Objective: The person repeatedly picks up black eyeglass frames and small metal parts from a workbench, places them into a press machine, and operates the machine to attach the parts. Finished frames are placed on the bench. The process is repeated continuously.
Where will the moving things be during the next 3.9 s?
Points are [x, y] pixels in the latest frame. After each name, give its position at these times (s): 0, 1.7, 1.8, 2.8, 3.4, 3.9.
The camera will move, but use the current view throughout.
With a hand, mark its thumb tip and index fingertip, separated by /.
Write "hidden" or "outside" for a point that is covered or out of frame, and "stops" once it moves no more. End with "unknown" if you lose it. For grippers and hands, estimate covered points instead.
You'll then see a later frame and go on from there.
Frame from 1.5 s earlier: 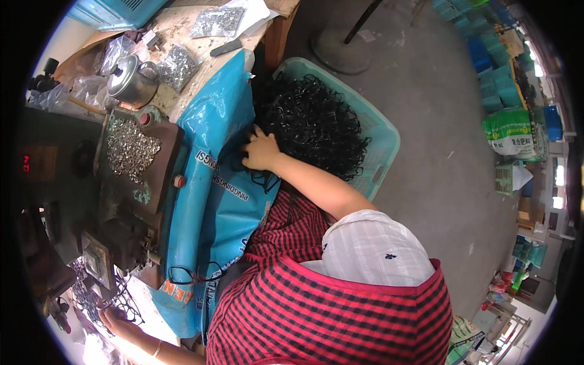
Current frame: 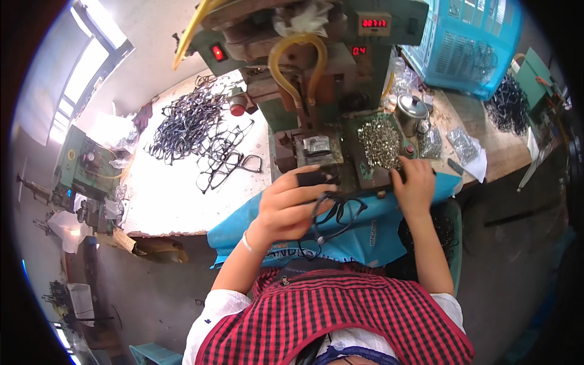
black eyeglass frame: [326, 201] [323, 185] stops
black eyeglass frame: hidden [317, 209] [316, 211] [333, 187] stops
black eyeglass frame: hidden hidden hidden hidden [241, 158] [226, 145]
left hand: [323, 205]/[325, 203] [322, 211]/[320, 209] [318, 213]/[320, 215] [319, 196]/[324, 192] [221, 153]/[224, 143] [228, 151]/[225, 145]
right hand: [400, 171]/[406, 160] [345, 142]/[346, 127] [336, 139]/[339, 121] [380, 153]/[382, 146] [378, 140]/[379, 135] [385, 163]/[385, 155]

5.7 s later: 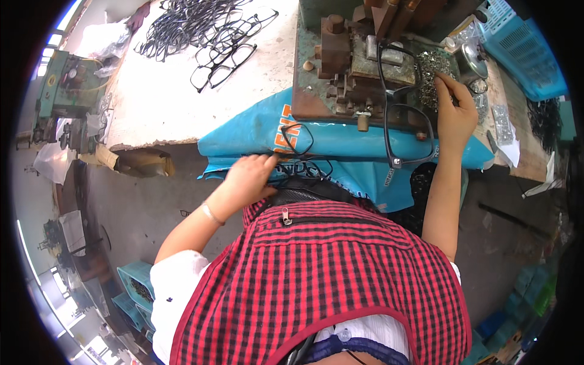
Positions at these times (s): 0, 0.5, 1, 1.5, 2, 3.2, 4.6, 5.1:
blue printed plastic sack: [333, 155] [335, 158] [362, 156] [362, 156] [362, 156] [335, 156] [329, 156] [320, 184]
black eyeglass frame: [303, 151] [318, 157] [393, 185] hidden hidden hidden hidden hidden
black eyeglass frame: [397, 100] [397, 100] [377, 95] [310, 167] [310, 167] [310, 167] [310, 167] hidden
black eyeglass frame: [224, 68] [224, 68] [221, 60] [247, 38] [386, 104] [395, 98] hidden hidden
left hand: [272, 191]/[273, 160] [311, 193]/[317, 154] [246, 71]/[249, 61] [251, 53]/[239, 48] [376, 117]/[392, 110] [286, 201]/[301, 190] [271, 188]/[272, 176] [244, 222]/[253, 216]
right hand: [440, 81]/[440, 75] [442, 98]/[444, 90] [388, 38]/[404, 12] [398, 67]/[406, 26] [437, 88]/[439, 84] [448, 82]/[450, 68] [274, 190]/[268, 173] [339, 232]/[343, 217]

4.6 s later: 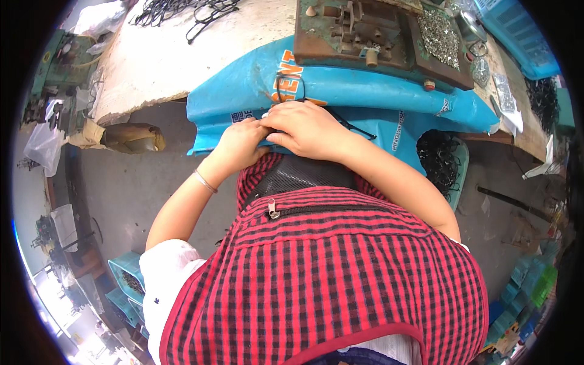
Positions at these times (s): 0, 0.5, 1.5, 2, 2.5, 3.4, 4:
blue printed plastic sack: [333, 105] [323, 137] [343, 121] [337, 110] [362, 92] stops
black eyeglass frame: hidden hidden hidden [205, 14] [211, 12] outside [408, 27]
left hand: [267, 148]/[269, 134] [237, 189]/[247, 180] [334, 123]/[347, 106] [271, 175]/[295, 169] [206, 20]/[197, 8] outside [405, 35]/[428, 27]
right hand: [271, 142]/[265, 124] [348, 190]/[351, 173] [323, 181]/[316, 178] [345, 149]/[341, 147] [454, 75]/[458, 69] [448, 44]/[451, 41] [437, 35]/[439, 31]

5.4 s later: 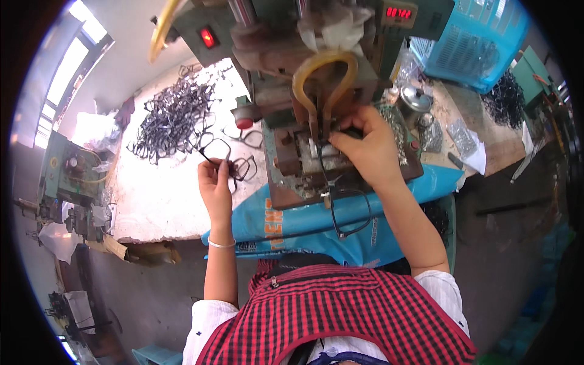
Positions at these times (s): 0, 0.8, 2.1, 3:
black eyeglass frame: [215, 157] [338, 188] stops
black eyeglass frame: [242, 170] [242, 170] [221, 158] [308, 215]
left hand: [223, 162]/[220, 162] [329, 199]/[331, 199] [226, 167]/[218, 157] [301, 181]/[323, 186]
right hand: [329, 138]/[337, 108] [382, 146]/[384, 137] [379, 155]/[376, 145] [354, 145]/[348, 127]

